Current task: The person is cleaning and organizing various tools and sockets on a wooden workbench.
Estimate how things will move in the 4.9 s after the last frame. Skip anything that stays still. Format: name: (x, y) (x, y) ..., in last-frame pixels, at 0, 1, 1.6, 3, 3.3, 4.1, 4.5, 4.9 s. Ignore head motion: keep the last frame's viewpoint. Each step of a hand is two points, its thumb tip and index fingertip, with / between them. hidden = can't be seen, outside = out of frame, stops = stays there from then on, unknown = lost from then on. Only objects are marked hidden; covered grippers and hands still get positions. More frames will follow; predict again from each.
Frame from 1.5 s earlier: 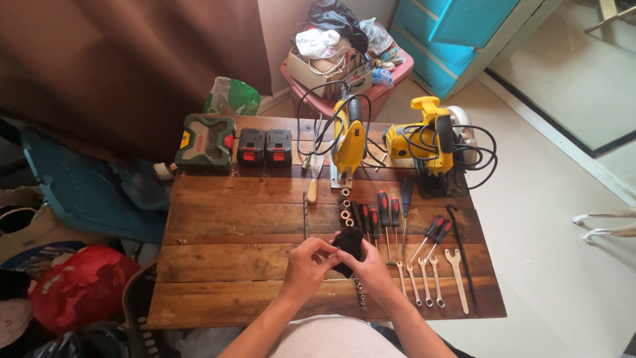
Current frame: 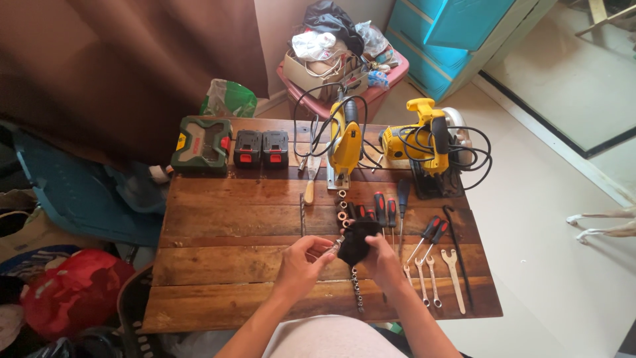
black cloth: (356, 242) (347, 255) (347, 254) (346, 256) (347, 260) (341, 258) (339, 264) (341, 253)
small chrome socket adapter: (336, 245) (330, 251) (332, 245) (332, 241) (333, 242) (325, 243) (323, 241) (331, 245)
left hand: (332, 255)/(329, 246) (332, 254)/(331, 237) (330, 247)/(326, 231) (328, 242)/(334, 241) (332, 248)/(334, 246) (323, 242)/(329, 243) (323, 245)/(326, 244) (330, 250)/(327, 247)
right hand: (366, 233)/(352, 223) (338, 251)/(338, 256) (342, 246)/(338, 245) (338, 249)/(335, 249) (343, 247)/(337, 255) (333, 254)/(335, 261) (331, 261)/(334, 268) (344, 248)/(341, 239)

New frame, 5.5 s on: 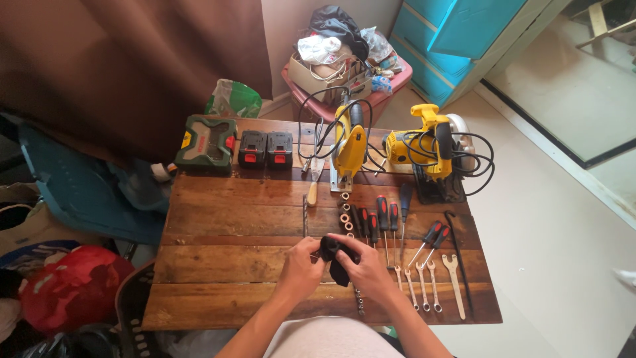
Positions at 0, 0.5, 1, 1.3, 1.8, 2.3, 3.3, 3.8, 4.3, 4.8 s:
black cloth: (336, 258) (343, 256) (340, 260) (342, 259) (339, 259) (342, 268) (343, 274) (342, 271) stops
small chrome socket adapter: (332, 248) (330, 251) (323, 248) (323, 247) (318, 245) (325, 240) (332, 242) (331, 248) (323, 246) (323, 245)
left hand: (326, 255)/(328, 245) (334, 255)/(332, 230) (328, 248)/(326, 233) (330, 250)/(326, 235) (326, 248)/(324, 235) (331, 246)/(329, 235) (334, 249)/(335, 243) (329, 250)/(335, 243) (327, 247)/(324, 252) (327, 246)/(330, 248)
right hand: (336, 253)/(330, 237) (345, 240)/(341, 245) (338, 243)/(337, 241) (339, 244)/(350, 230) (331, 256)/(334, 249) (337, 250)/(331, 257) (338, 250)/(327, 250) (335, 257)/(329, 258) (330, 259)/(325, 261) (331, 258)/(322, 260)

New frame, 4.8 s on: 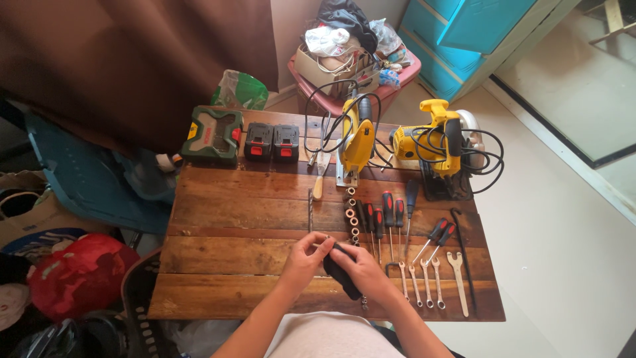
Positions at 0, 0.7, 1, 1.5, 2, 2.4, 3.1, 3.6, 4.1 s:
black cloth: (340, 268) (340, 266) (344, 262) (345, 253) (346, 259) (358, 248) (345, 261) stops
left hand: (331, 241)/(333, 243) (330, 242)/(330, 244) (324, 238)/(333, 240) (336, 250)/(333, 237) (333, 247)/(339, 243) (324, 245)/(329, 242) (327, 236)/(323, 234) (335, 241)/(330, 238) (333, 243)/(335, 236)
right hand: (334, 253)/(325, 254) (332, 255)/(333, 254) (333, 258)/(338, 256) (339, 248)/(339, 238) (337, 253)/(339, 253) (351, 238)/(352, 240) (338, 250)/(334, 251) (340, 249)/(337, 246) (343, 244)/(337, 248)

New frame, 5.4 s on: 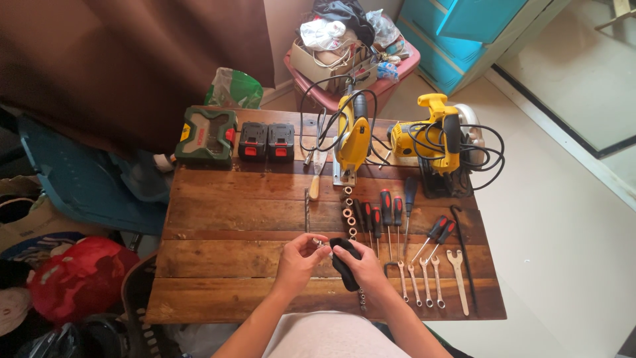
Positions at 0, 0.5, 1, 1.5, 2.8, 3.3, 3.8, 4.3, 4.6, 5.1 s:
black cloth: (345, 262) (350, 260) (351, 258) (358, 255) (342, 261) (325, 254) (338, 263) (336, 262) (335, 263) (339, 267)
small chrome socket adapter: (320, 244) (323, 224) (329, 181) (333, 178) hidden hidden hidden hidden hidden hidden
chrome socket extension bar: (308, 157) (308, 157) (308, 157) (308, 157) (308, 157) (308, 157) (304, 156) (304, 158) (297, 171) (292, 230)
left hand: (328, 249)/(327, 242) (321, 223)/(323, 219) (332, 185)/(328, 175) (333, 182)/(335, 174) (278, 217)/(278, 214) (296, 189)/(295, 185) (305, 162)/(294, 157) (304, 164)/(296, 160) (296, 174)/(289, 177) (290, 238)/(291, 244)
right hand: (337, 248)/(333, 249) (343, 249)/(342, 250) (345, 247)/(344, 248) (353, 243)/(351, 245) (335, 248)/(335, 253) (317, 243)/(317, 244) (333, 250)/(332, 256) (331, 248)/(329, 252) (330, 250)/(329, 255) (335, 254)/(332, 257)

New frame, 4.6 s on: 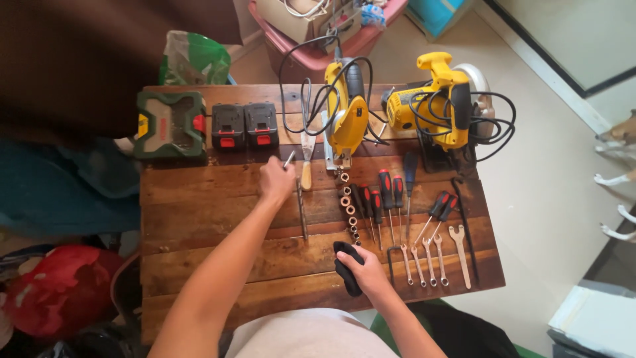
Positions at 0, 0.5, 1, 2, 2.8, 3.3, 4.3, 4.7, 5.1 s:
black cloth: (347, 266) (352, 270) (360, 269) (349, 261) (331, 291) (312, 295) (312, 285) (330, 275) (332, 281)
chrome socket extension bar: (289, 159) (295, 234) hidden hidden (307, 278) (295, 277) (300, 261) (325, 238) (317, 245)
left hand: (288, 164)/(281, 167) (293, 242)/(294, 247) (354, 281)/(354, 278) (343, 277)/(338, 278) (311, 272)/(308, 269) (295, 260)/(297, 261) (294, 238)/(296, 245) (323, 244)/(327, 234) (314, 251)/(318, 236)
right hand: (340, 254)/(338, 256) (347, 258)/(342, 259) (364, 263)/(354, 257) (346, 256)/(341, 252) (321, 284)/(315, 277) (305, 285)/(302, 289) (308, 272)/(303, 280) (330, 261)/(322, 268) (329, 267)/(323, 273)

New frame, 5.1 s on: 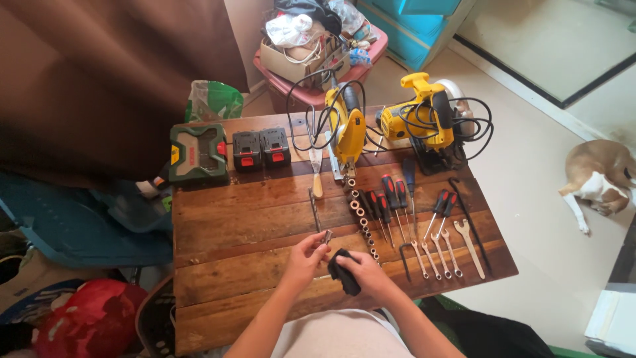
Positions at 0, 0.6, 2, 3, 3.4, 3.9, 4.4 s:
chrome socket extension bar: (327, 238) (332, 253) (320, 252) stops
left hand: (325, 246)/(327, 234) (330, 257)/(332, 253) (318, 245)/(317, 248) (315, 245)/(319, 246) (319, 250)/(323, 249) stops
right hand: (340, 258)/(335, 266) (341, 253)/(339, 247) (328, 259)/(327, 265) stops

